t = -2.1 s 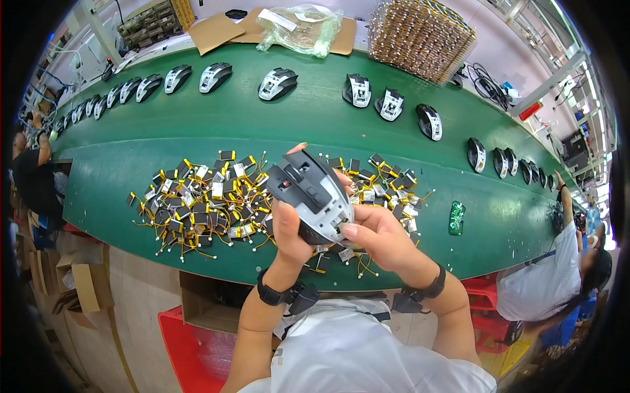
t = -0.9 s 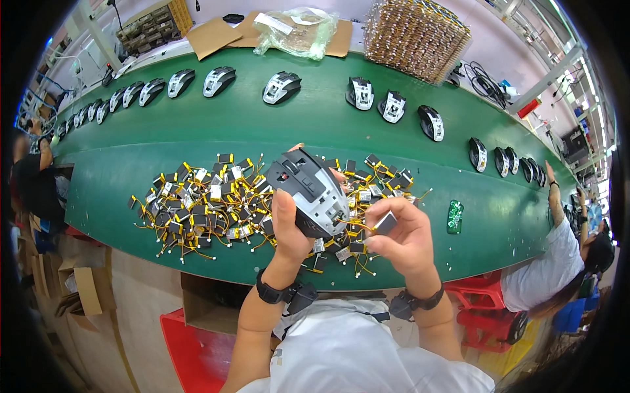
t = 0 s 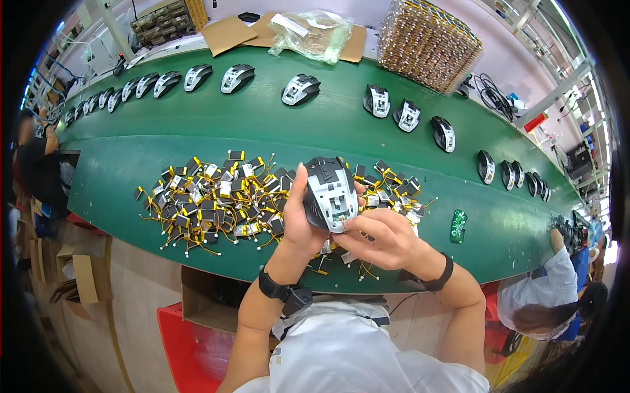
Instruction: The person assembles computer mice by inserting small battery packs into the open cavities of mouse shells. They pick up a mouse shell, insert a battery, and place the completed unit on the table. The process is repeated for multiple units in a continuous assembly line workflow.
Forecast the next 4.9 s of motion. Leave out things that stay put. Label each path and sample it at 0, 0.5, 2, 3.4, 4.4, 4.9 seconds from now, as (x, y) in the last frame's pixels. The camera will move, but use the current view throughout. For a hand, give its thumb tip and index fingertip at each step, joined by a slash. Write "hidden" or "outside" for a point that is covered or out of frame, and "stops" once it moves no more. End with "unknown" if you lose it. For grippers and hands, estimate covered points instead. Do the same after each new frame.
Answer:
small wired battery pack: (383, 228) (383, 217) (352, 222) (342, 220) (344, 215) (344, 215)
left hand: (294, 166)/(343, 168) (300, 167)/(346, 170) (306, 202)/(319, 154) (291, 172)/(339, 166) stops
right hand: (355, 243)/(337, 241) (364, 219)/(361, 198) (356, 225)/(360, 217) (345, 224)/(356, 217) (354, 234)/(349, 221) (358, 242)/(348, 222)

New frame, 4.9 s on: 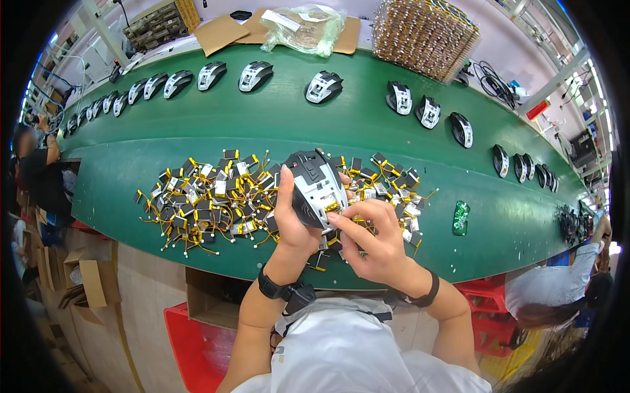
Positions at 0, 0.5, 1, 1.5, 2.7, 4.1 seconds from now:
black and silver mouse shell: (315, 189) (320, 190) (353, 199) (377, 192) (492, 174) (492, 174)
black and silver mouse shell: (462, 130) (462, 130) (462, 130) (462, 130) hidden (357, 122)
black and silver mouse shell: (427, 112) (427, 112) (427, 112) (427, 112) (422, 127) (340, 135)
black and silver mouse shell: (399, 97) (399, 97) (399, 97) (399, 97) (399, 97) (280, 112)
black and silver mouse shell: (323, 86) (323, 86) (323, 86) (323, 86) (323, 86) (234, 119)
small wired battery pack: (332, 209) (333, 215) (352, 230) (381, 212) hidden hidden
left hand: (276, 169)/(323, 157) (272, 177)/(324, 151) (312, 186)/(356, 177) (311, 180)/(330, 164) (345, 145)/(345, 114) (287, 114)/(282, 91)
right hand: (348, 237)/(334, 216) (365, 234)/(360, 212) (353, 239)/(350, 198) (381, 216)/(369, 195) (407, 113)/(427, 112) (348, 124)/(350, 100)

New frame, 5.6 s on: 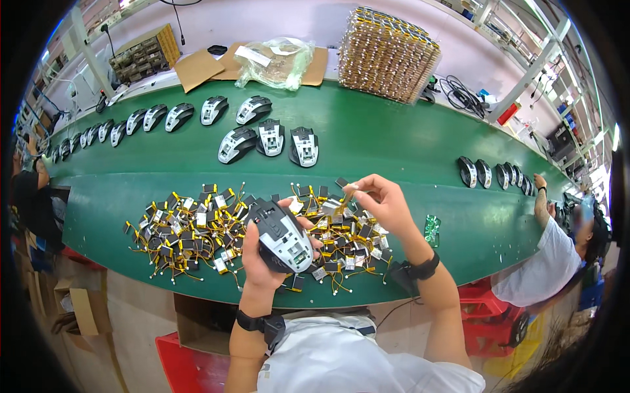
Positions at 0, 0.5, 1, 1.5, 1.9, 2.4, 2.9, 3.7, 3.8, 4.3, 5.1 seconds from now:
black and silver mouse shell: (281, 236) (259, 239) (275, 236) (298, 236) (301, 243) (307, 246) (310, 244) (304, 239) (303, 236) (291, 245) (283, 240)
small wired battery pack: (344, 185) (350, 212) (356, 240) (371, 252) hidden hidden hidden hidden hidden hidden (357, 256)
left hand: (243, 222)/(289, 201) (221, 228)/(266, 203) (238, 225)/(282, 202) (259, 218)/(303, 199) (261, 219)/(303, 201) (277, 218)/(312, 209) (276, 217)/(315, 210) (268, 221)/(307, 205) (265, 225)/(300, 201) (246, 266)/(277, 200) (244, 251)/(271, 200)
right hand: (355, 195)/(354, 192) (376, 217)/(371, 210) (352, 229)/(349, 225) (340, 255)/(344, 248) (341, 276)/(332, 263) (348, 277)/(337, 265) (345, 266)/(338, 254) (345, 270)/(335, 258) (342, 269)/(332, 259) (326, 266)/(325, 273) (343, 273)/(343, 243)

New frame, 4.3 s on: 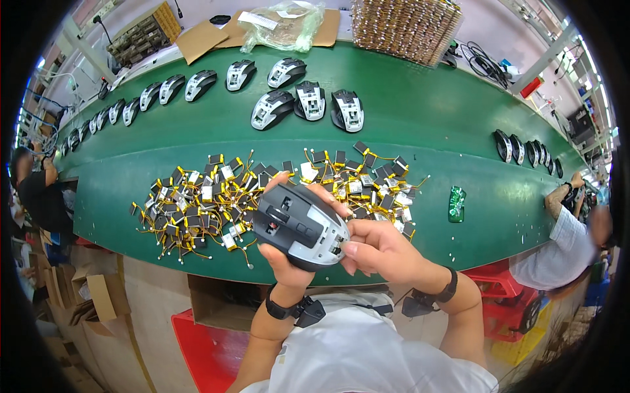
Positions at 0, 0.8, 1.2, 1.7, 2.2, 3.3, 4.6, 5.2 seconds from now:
black and silver mouse shell: (300, 226) (291, 218) (305, 216) (309, 215) (317, 216) stops
small wired battery pack: hidden (375, 236) (377, 235) (338, 231) (337, 234) (344, 236) (345, 231) (348, 241)
left hand: (247, 253)/(285, 171) (247, 233)/(279, 171) (262, 218)/(295, 171) (264, 194)/(310, 172) (273, 194)/(324, 182) (285, 198)/(330, 175) (273, 200)/(316, 168) (265, 200)/(319, 160)
right hand: (341, 247)/(339, 254) (360, 254)/(361, 220) (370, 246)/(378, 208) (349, 234)/(339, 212) (361, 245)/(343, 231) (348, 239)/(364, 227) (361, 246)/(350, 234) (357, 248)/(356, 209)

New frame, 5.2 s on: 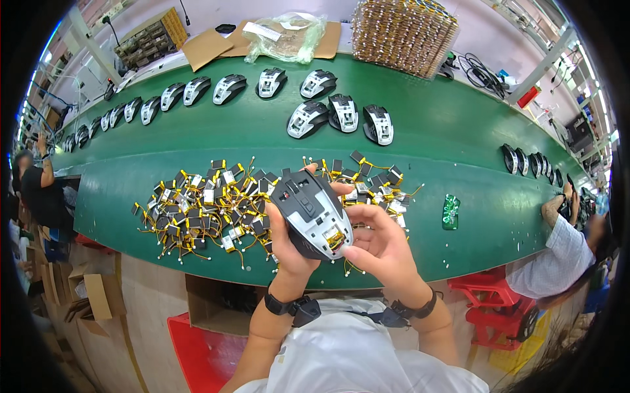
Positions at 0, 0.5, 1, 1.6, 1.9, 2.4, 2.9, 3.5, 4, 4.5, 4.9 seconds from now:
black and silver mouse shell: (311, 214) (343, 207) (437, 140) (443, 150) stops
black and silver mouse shell: (378, 125) (378, 125) (378, 125) (371, 145) (318, 212) (314, 217) (302, 215) (294, 225) (303, 230) (300, 226) (291, 225)
small wired battery pack: (335, 239) (364, 229) (445, 149) (451, 158) stops
left hand: (259, 200)/(312, 165) (311, 186)/(337, 170) (329, 144)/(329, 134) (334, 179)/(326, 154) (287, 202)/(326, 176) (284, 203)/(322, 185) (271, 201)/(312, 180) (260, 205)/(306, 187) (269, 200)/(317, 195) (268, 198)/(312, 194) (267, 206)/(303, 198)
right hand: (346, 249)/(346, 212) (365, 232)/(356, 200) (447, 154)/(451, 151) (373, 168)/(388, 132) (440, 176)/(439, 175) (405, 191)/(406, 185) (353, 244)/(338, 227) (338, 255)/(321, 244) (340, 267)/(327, 259) (337, 257)/(332, 247) (336, 266)/(333, 262)

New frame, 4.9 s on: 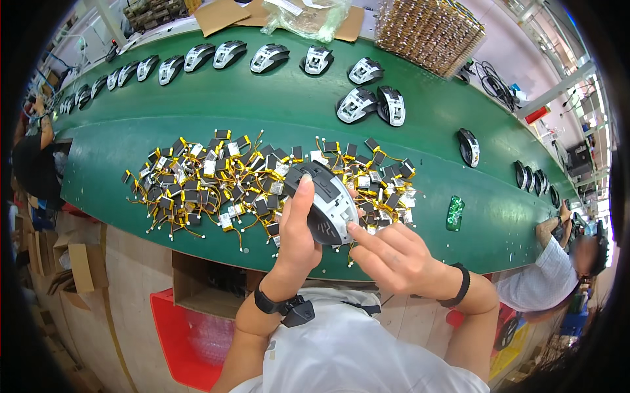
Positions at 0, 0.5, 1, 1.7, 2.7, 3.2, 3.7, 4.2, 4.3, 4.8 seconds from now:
black and silver mouse shell: (322, 202) (322, 207) (321, 208) (313, 208) (297, 219) (288, 218) (284, 224) (278, 208) (280, 206) (285, 206)
small wired battery pack: hidden hidden hidden hidden hidden (370, 245) (363, 241) (357, 237) (356, 236) (319, 238)
left hand: (296, 178)/(336, 174) (293, 187)/(332, 169) (292, 189)/(335, 178) (281, 186)/(326, 172) (269, 219)/(300, 175) (255, 227)/(290, 169) (267, 250)/(286, 176) (247, 213)/(281, 167) (246, 201)/(284, 166) (254, 197)/(288, 167)
right hand: (367, 254)/(367, 249) (369, 239)/(366, 230) (371, 245)/(366, 228) (361, 252)/(353, 235) (349, 256)/(339, 244) (351, 240)/(354, 218) (323, 244)/(320, 248) (334, 250)/(327, 230) (346, 241)/(351, 216) (321, 242)/(324, 215)

